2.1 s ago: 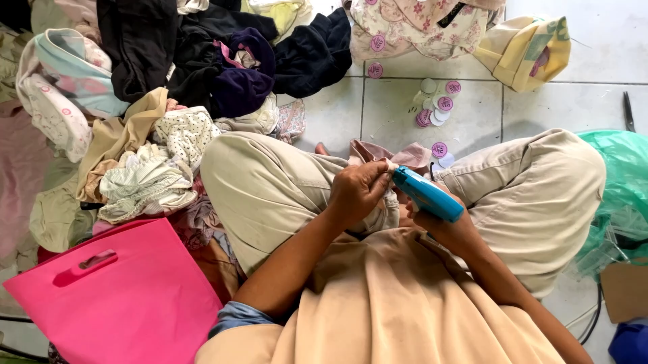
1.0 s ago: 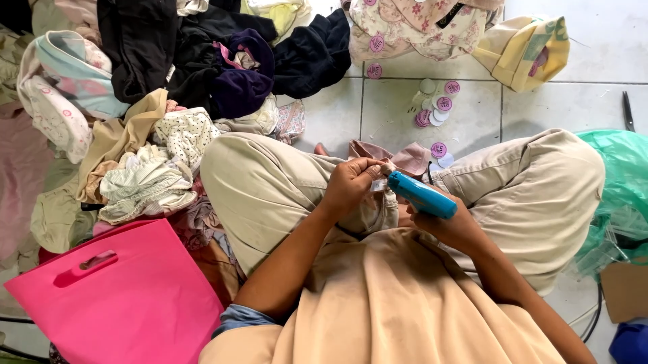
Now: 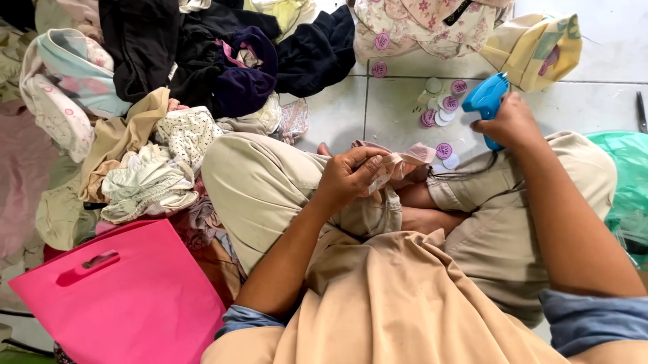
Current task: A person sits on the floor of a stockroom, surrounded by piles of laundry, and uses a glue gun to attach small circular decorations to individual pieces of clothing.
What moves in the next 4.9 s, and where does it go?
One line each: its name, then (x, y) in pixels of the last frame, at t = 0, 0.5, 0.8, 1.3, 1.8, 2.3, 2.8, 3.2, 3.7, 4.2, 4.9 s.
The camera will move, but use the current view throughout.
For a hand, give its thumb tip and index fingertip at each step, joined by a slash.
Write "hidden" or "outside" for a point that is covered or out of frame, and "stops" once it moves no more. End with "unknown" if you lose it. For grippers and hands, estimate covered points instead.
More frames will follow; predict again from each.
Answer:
small pale pink garment: (393, 165) (393, 151) (394, 145) (380, 143) (381, 146) (381, 146) (379, 144) (379, 145) (380, 145) (388, 145) (384, 165)
left hand: (380, 163)/(388, 157) (376, 156)/(383, 152) (377, 152)/(386, 150) (373, 149)/(382, 147) (372, 150)/(381, 148) (371, 151)/(380, 150) (372, 150)/(381, 148) (371, 151)/(382, 148) (373, 151)/(383, 150) (369, 146)/(382, 144) (381, 152)/(383, 148)
right hand: (474, 128)/(503, 102) (472, 129)/(506, 109) (440, 103)/(444, 96) (393, 110)/(392, 109) (393, 111)/(399, 111) (400, 106)/(399, 107) (393, 108)/(394, 107) (392, 110)/(392, 106) (392, 111)/(394, 110) (406, 96)/(405, 99) (385, 152)/(388, 154)

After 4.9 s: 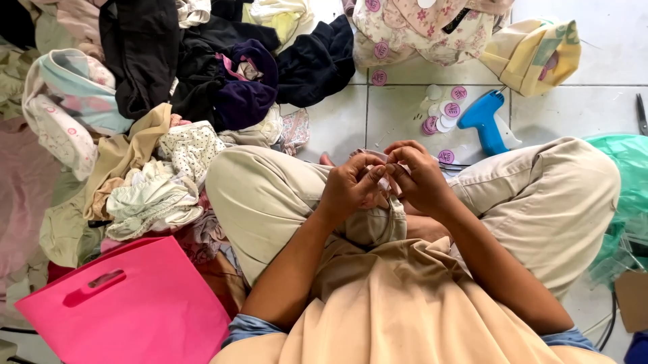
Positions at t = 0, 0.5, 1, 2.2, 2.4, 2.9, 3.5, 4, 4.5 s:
small pale pink garment: (386, 180) (376, 188) (379, 175) (385, 183) (384, 183) (384, 181) (382, 166) (386, 172) (385, 173)
left hand: (383, 167)/(384, 163) (374, 161)/(380, 163) (366, 161)/(366, 142) (378, 165)/(380, 165) (380, 164)/(383, 164) (382, 168)/(387, 167) (395, 178)/(391, 171) (396, 190)/(398, 184) (395, 190)/(395, 182)
right hand: (387, 167)/(390, 168) (383, 165)/(380, 161) (386, 171)/(387, 173) (396, 158)/(392, 162) (392, 160)/(390, 162) (394, 162)/(391, 167) (396, 169)/(393, 167) (407, 175)/(403, 172) (407, 180)/(403, 173)

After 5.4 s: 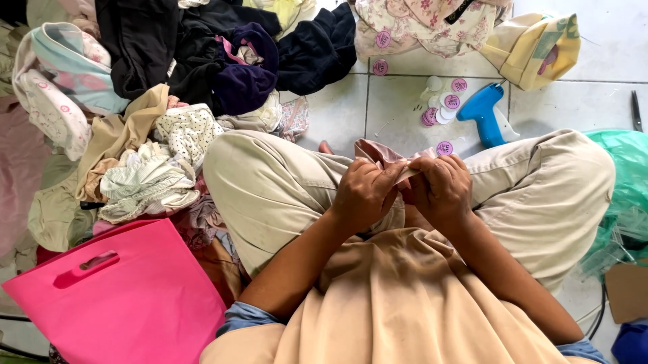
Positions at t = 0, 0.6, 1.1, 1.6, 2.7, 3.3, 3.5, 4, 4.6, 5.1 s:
small pale pink garment: (390, 161) (390, 164) (392, 168) (393, 169) (398, 173) (395, 170) (395, 170) (392, 168) (396, 170) (403, 169)
left hand: (398, 179)/(406, 159) (399, 176)/(401, 158) (391, 169)/(399, 167) (385, 166)/(392, 166) (392, 169)/(398, 168) (389, 169)/(399, 169) (391, 171)/(401, 171) (398, 187)/(409, 174) (404, 196)/(419, 185) (398, 189)/(411, 161)
right hand: (410, 165)/(409, 163) (408, 165)/(406, 160) (408, 169)/(401, 165) (405, 170)/(394, 164) (409, 169)/(405, 167) (408, 177)/(401, 170) (407, 170)/(403, 167) (411, 175)/(409, 167) (425, 174)/(418, 171) (426, 179)/(423, 172)

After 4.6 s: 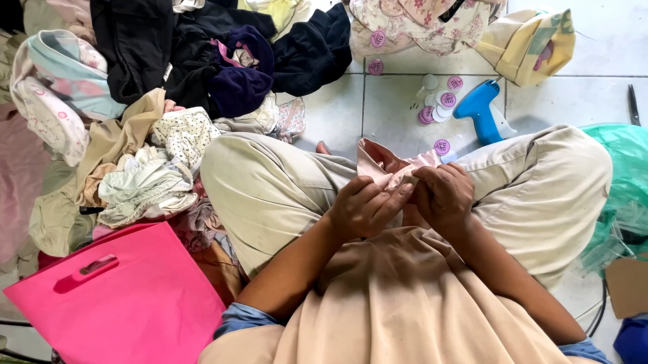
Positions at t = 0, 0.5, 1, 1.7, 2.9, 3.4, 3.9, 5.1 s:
left hand: (399, 195)/(414, 183) (394, 188)/(406, 159) (405, 188)/(410, 168) (404, 183)/(411, 168) (394, 169)/(401, 174) (388, 165)/(396, 167) (392, 167)/(400, 170) (403, 181)/(404, 173)
right hand: (421, 172)/(414, 169) (422, 177)/(419, 170) (418, 178)/(420, 173) (414, 182)/(421, 174) (408, 168)/(420, 151) (413, 166)/(414, 164) (413, 164)/(412, 164) (405, 171)/(406, 163)

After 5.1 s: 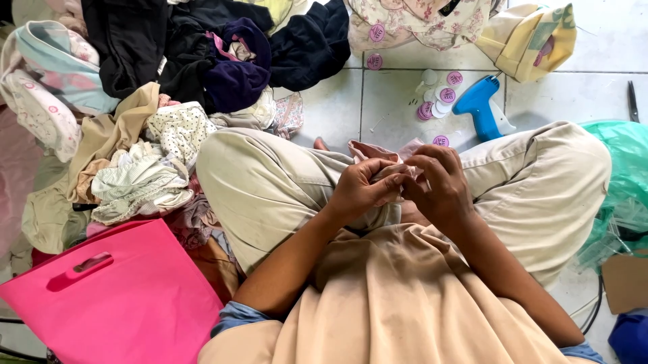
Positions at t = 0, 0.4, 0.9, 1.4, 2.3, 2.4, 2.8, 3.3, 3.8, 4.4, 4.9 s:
small pale pink garment: (391, 164) (390, 161) (395, 169) (408, 206) (447, 165) (442, 156) (445, 165) (432, 166) stops
left hand: (402, 178)/(403, 170) (399, 179)/(399, 170) (405, 178)/(406, 167) (406, 187)/(401, 180) (447, 186)/(450, 173) (421, 161)/(423, 154) (448, 150)/(454, 143) (438, 151)/(443, 146) (436, 151)/(439, 149) (431, 147)/(436, 149) (428, 148)/(430, 151)
right hand: (405, 168)/(406, 160) (405, 167)/(401, 158) (405, 167)/(403, 164) (408, 173)/(407, 173) (467, 153)/(463, 140) (464, 140)/(466, 137) (454, 152)/(461, 150) (445, 151)/(449, 149) (446, 154)/(447, 150) (439, 151)/(441, 150) (443, 152)/(436, 151)

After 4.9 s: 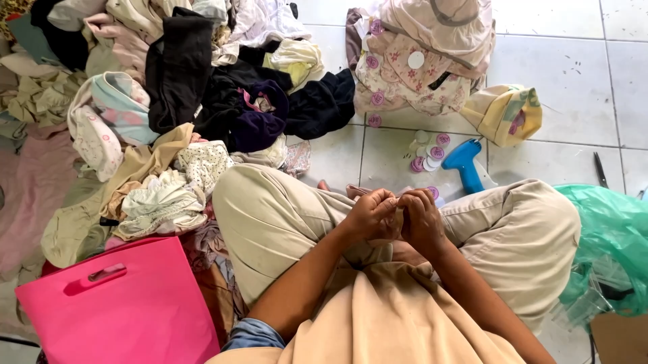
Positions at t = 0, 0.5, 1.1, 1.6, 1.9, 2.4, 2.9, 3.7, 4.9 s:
left hand: (393, 201)/(397, 205) (393, 200)/(398, 207) (390, 214)/(392, 209) (384, 216)/(389, 212) (398, 211)/(396, 207) (395, 208)/(391, 204) (394, 211)/(390, 207) (395, 212)/(391, 212) (390, 213)/(389, 215)
right hand: (402, 203)/(396, 202) (402, 205)/(398, 207) (398, 214)/(394, 211) (397, 222)/(394, 218) (404, 207)/(396, 199) (393, 213)/(387, 212) (394, 216)/(391, 212) (392, 205)/(392, 203) (391, 207)/(390, 206)

